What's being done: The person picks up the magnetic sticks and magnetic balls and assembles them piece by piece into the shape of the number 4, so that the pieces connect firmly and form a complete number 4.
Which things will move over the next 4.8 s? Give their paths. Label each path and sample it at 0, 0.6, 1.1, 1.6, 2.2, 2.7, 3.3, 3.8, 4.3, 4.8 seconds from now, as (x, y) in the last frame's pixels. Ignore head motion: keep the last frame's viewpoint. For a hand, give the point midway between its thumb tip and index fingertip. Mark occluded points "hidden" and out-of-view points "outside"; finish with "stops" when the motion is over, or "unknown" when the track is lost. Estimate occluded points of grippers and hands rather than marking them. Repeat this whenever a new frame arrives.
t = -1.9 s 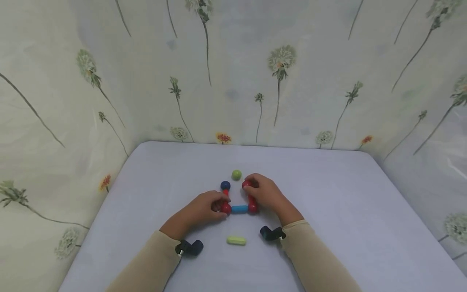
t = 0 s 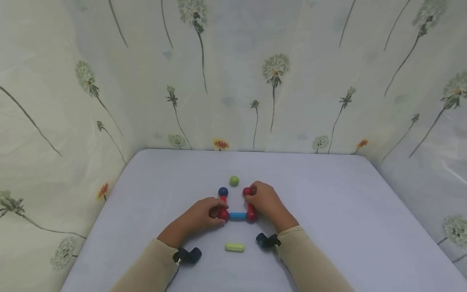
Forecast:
green magnetic ball: (233, 181) (233, 181) (233, 181) (233, 181) (233, 181) (233, 181) (233, 181) (235, 183) (238, 186) (244, 205)
right hand: (257, 193) (254, 190) (254, 190) (253, 192) (252, 189) (255, 183) (240, 178) (241, 181) (245, 183) (250, 203)

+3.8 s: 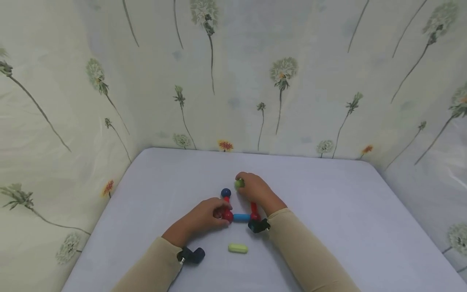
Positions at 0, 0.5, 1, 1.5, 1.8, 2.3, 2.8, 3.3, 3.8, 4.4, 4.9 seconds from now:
green magnetic ball: (239, 184) (243, 188) (249, 207) (257, 233) (260, 241) (261, 245) stops
light green magnetic stick: (238, 248) (238, 248) (238, 248) (238, 248) (238, 248) (238, 248) (238, 248) (238, 248) (238, 246) (254, 229) (262, 235)
right hand: (246, 182) (250, 185) (255, 205) (261, 230) (264, 239) (255, 234) (248, 243) (248, 247) (248, 243) (260, 226) (268, 231)

